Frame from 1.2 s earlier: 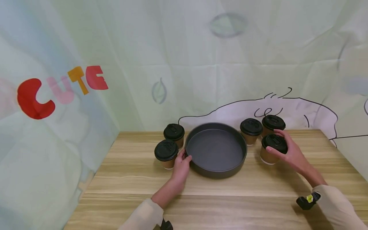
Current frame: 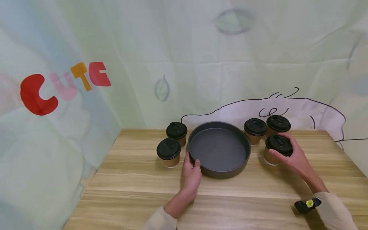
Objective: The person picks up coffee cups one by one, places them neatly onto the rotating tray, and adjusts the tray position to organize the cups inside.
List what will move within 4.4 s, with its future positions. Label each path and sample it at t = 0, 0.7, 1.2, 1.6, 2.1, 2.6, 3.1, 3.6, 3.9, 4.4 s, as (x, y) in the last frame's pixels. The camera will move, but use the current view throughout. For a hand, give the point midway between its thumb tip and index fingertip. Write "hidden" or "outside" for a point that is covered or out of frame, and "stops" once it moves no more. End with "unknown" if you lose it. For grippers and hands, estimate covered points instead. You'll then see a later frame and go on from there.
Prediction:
brown coffee cup with black lid: (277, 150) (277, 150) (277, 151) (277, 142) (251, 133) (224, 131) (202, 141) (196, 143) stops
right hand: (266, 141) (266, 142) (267, 144) (265, 136) (242, 127) (215, 125) (193, 134) (187, 138) stops

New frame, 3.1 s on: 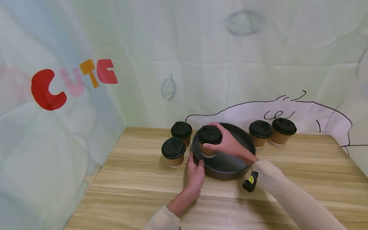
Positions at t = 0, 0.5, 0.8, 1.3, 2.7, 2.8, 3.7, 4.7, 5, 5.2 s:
brown coffee cup with black lid: (209, 141) (203, 143) (203, 144) (204, 145) (205, 140) stops
right hand: (199, 135) (192, 138) (192, 139) (193, 140) (246, 148) (246, 148) (245, 153) (251, 146) (254, 134) (251, 127)

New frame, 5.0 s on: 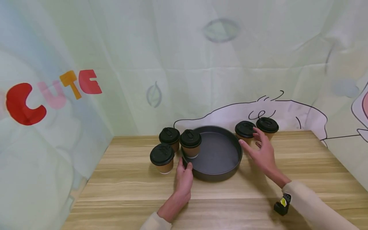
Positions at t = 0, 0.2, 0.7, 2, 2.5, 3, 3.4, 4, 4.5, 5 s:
brown coffee cup with black lid: (246, 134) (244, 132) (240, 129) (238, 129) (239, 120) (217, 137) (206, 150) (200, 157) stops
right hand: (239, 134) (236, 127) (231, 122) (230, 122) (230, 116) (209, 133) (197, 145) (192, 153) stops

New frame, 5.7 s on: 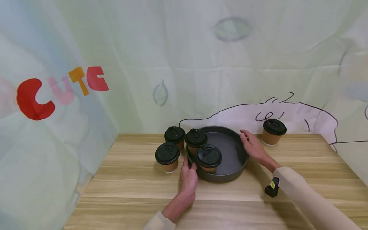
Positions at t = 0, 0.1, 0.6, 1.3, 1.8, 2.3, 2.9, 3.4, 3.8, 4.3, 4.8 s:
right hand: (232, 132) (233, 135) (233, 139) (236, 140) (233, 140) (238, 145) (261, 117) (268, 121) (264, 124) stops

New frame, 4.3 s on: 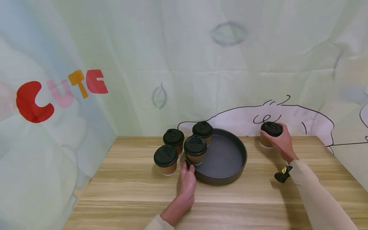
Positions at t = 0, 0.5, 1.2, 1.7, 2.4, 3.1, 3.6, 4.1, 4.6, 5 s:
brown coffee cup with black lid: (270, 135) (268, 135) (249, 132) (223, 153) (213, 161) (213, 162) (200, 145) stops
right hand: (261, 127) (260, 127) (239, 126) (214, 146) (202, 158) (203, 157) (229, 133) (231, 140) (235, 149) (230, 139)

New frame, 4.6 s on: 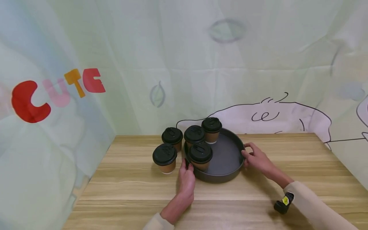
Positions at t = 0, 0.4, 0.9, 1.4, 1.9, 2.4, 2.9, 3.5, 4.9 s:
left hand: (180, 159) (180, 160) (181, 160) (180, 160) (180, 160) (180, 159) (180, 159) (179, 154) (161, 150)
right hand: (233, 147) (229, 137) (234, 146) (229, 136) (234, 145) (234, 143) (235, 146) stops

